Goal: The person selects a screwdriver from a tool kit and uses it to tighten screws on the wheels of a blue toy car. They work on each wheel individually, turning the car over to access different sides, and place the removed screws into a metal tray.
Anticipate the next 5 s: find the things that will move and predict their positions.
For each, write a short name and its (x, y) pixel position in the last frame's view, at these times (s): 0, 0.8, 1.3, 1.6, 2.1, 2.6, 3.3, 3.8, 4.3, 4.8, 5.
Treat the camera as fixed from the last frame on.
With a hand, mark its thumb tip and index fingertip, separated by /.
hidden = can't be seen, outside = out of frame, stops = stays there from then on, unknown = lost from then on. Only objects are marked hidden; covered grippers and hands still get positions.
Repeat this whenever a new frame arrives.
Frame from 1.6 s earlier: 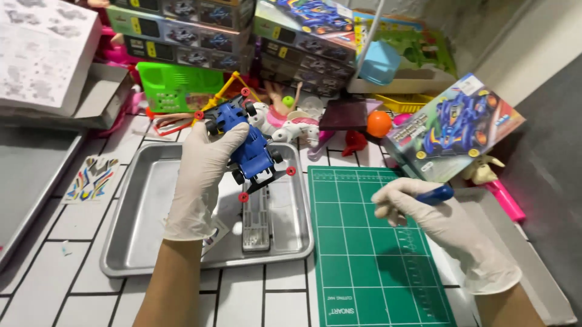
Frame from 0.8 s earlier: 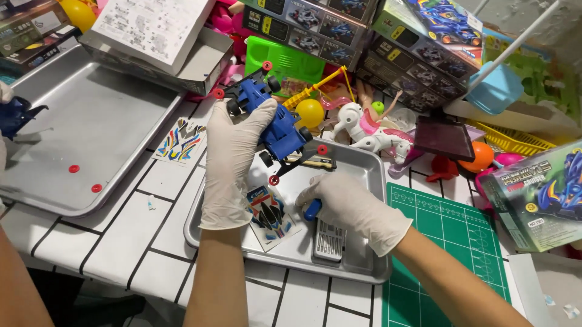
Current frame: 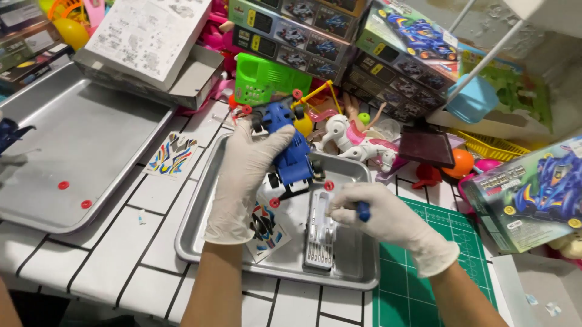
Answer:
blue toy car with red rollers: (286, 150) (420, 276) (423, 274) (423, 273) (422, 271) (419, 271) (416, 271) (416, 269) (419, 270) stops
blue-handled screwdriver: (362, 210) (490, 257) (490, 260) (493, 271) (488, 278) (485, 274) (488, 271) (484, 269) (486, 260) (521, 247) (509, 237)
left hand: (299, 124)/(280, 116) (445, 272)/(421, 245) (447, 270)/(424, 244) (450, 267)/(423, 245) (448, 268)/(418, 247) (448, 267)/(411, 244) (445, 267)/(403, 233) (443, 262)/(408, 240) (445, 262)/(418, 241) (442, 257)/(426, 237) (440, 257)/(420, 239)
right hand: (330, 219)/(326, 214) (457, 241)/(448, 247) (457, 244)/(452, 243) (461, 246)/(456, 239) (463, 249)/(452, 238) (457, 246)/(453, 235) (453, 244)/(449, 235) (450, 244)/(448, 231) (447, 244)/(455, 232) (501, 246)/(475, 229) (477, 236)/(480, 237)

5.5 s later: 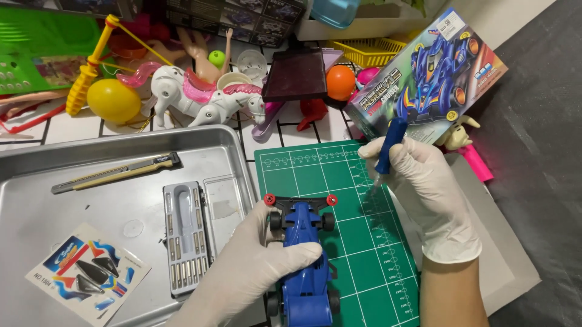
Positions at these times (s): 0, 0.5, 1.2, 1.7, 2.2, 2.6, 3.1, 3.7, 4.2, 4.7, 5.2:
blue toy car with red rollers: (303, 261) (309, 247) (308, 245) (308, 244) (306, 245) (305, 244) (304, 244) (305, 245) (305, 245) stops
blue-handled screwdriver: (390, 151) (408, 176) (384, 188) (374, 186) (371, 192) (363, 189) (356, 191) (351, 189) (355, 191) (360, 191) (371, 193)
left hand: (319, 246)/(309, 209) (327, 243)/(314, 213) (324, 241)/(312, 212) (326, 238)/(312, 209) (321, 244)/(310, 213) (320, 237)/(308, 204) (318, 233)/(308, 201) (320, 232)/(308, 204) (321, 230)/(307, 201) (322, 233)/(310, 199) (327, 239)/(310, 197)
right hand: (393, 148)/(367, 154) (401, 179)/(443, 119) (384, 187)/(403, 147) (364, 189)/(372, 158) (383, 189)/(381, 166) (380, 189)/(375, 169) (377, 189)/(370, 172) (370, 187)/(363, 176) (382, 195)/(368, 171) (353, 195)/(368, 171) (354, 200)/(365, 173)

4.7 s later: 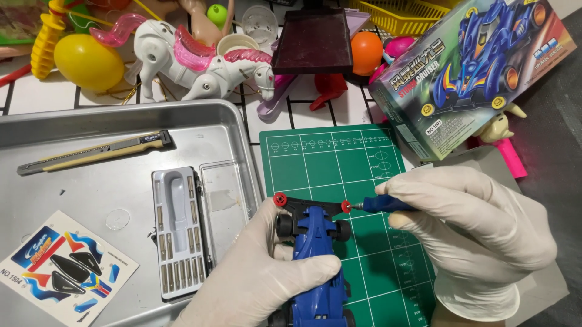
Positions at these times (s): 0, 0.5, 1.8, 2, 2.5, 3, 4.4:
blue toy car with red rollers: (316, 263) (316, 268) (293, 293) (292, 288) stops
blue-handled screwdriver: (389, 204) (406, 211) (390, 202) (384, 200) (375, 201) (358, 201) (372, 203)
tiny silver screw: (348, 206) (349, 207) (328, 205) (327, 202) (323, 195) (314, 190) (313, 196)
left hand: (336, 253)/(321, 201) (344, 264)/(321, 199) (319, 246)/(321, 250) (320, 246)/(318, 246) (311, 254)/(316, 182) (309, 248)/(313, 192) (309, 252)/(319, 205)
right hand: (379, 208)/(403, 181) (382, 217)/(399, 183) (397, 207)/(365, 197) (384, 205)/(379, 197) (388, 212)/(364, 202) (360, 214)/(351, 187) (359, 217)/(349, 185)

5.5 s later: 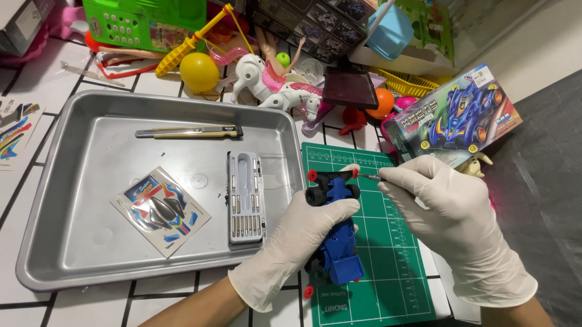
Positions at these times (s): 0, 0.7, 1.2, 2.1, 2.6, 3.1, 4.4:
blue-handled screwdriver: (384, 180) (387, 183) (394, 185) (386, 184) (393, 187) (405, 189) (435, 178)
left hand: (357, 202)/(356, 185) (357, 204)/(354, 197) (358, 204)/(353, 203) (358, 205)/(355, 174) (358, 206)/(355, 189) (360, 209)/(359, 186) (357, 198)/(351, 201)
right hand: (384, 181)/(385, 173) (382, 186)/(382, 173) (385, 189)/(378, 170) (379, 185)/(379, 175) (377, 188)/(379, 175) (378, 185)/(384, 178) (414, 180)/(422, 158)

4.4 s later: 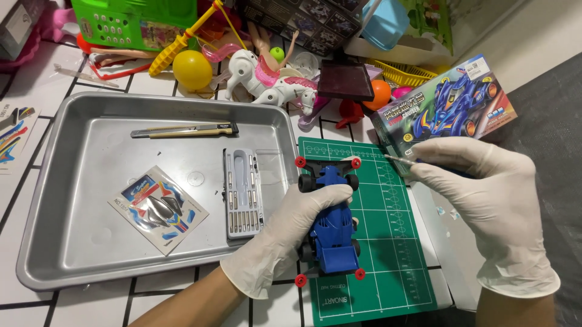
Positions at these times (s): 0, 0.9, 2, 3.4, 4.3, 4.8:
blue toy car with red rollers: (330, 221) (152, 120) (134, 114) (223, 139) (302, 183) (306, 184)
blue-handled screwdriver: (431, 166) (250, 177) hidden (325, 154) (408, 193) (394, 196)
tiny silver screw: hidden hidden hidden hidden (371, 199) (358, 200)
left hand: (353, 189)/(347, 193) (126, 58)/(144, 59) (101, 55)/(116, 60) (220, 98)/(220, 99) (318, 170)/(312, 158) (322, 174)/(316, 161)
right hand: (410, 169)/(418, 147) (243, 186)/(228, 177) (218, 177)/(227, 174) (296, 179)/(299, 172) (372, 204)/(375, 199) (359, 201)/(362, 199)

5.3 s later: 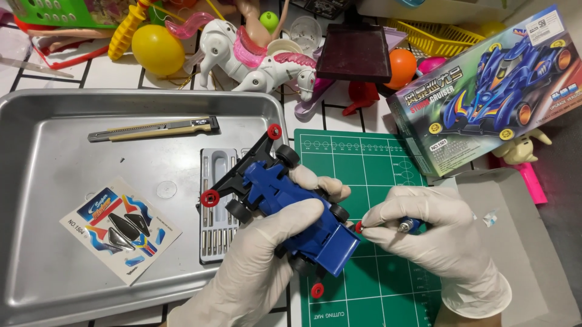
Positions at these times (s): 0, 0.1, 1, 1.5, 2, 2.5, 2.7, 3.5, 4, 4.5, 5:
blue toy car with red rollers: (294, 209) (294, 209) (293, 206) (294, 206) (295, 206) (294, 203) (294, 203) (245, 178) (237, 177) (245, 183) (273, 199)
blue-handled screwdriver: (409, 225) (408, 224) (410, 231) (410, 231) (408, 231) (407, 234) (408, 232) (375, 252) (348, 247) (354, 244) (425, 206)
tiny silver screw: hidden hidden hidden hidden hidden hidden (357, 223) (323, 251) hidden hidden hidden
left hand: (315, 202)/(312, 178) (314, 201)/(311, 177) (312, 195)/(310, 171) (314, 195)/(312, 171) (316, 196)/(313, 171) (314, 193)/(311, 172) (312, 192)/(310, 172) (257, 153)/(250, 137) (252, 151)/(243, 131) (259, 156)/(253, 134) (290, 176)/(288, 160)
right hand: (362, 224)/(368, 224) (362, 229)/(364, 221) (364, 231)/(366, 226) (364, 233)/(368, 225) (362, 233)/(367, 224) (364, 233)/(364, 220) (366, 227)/(364, 217) (342, 254)/(338, 240) (331, 247)/(323, 236) (340, 243)/(333, 230) (366, 209)/(376, 188)

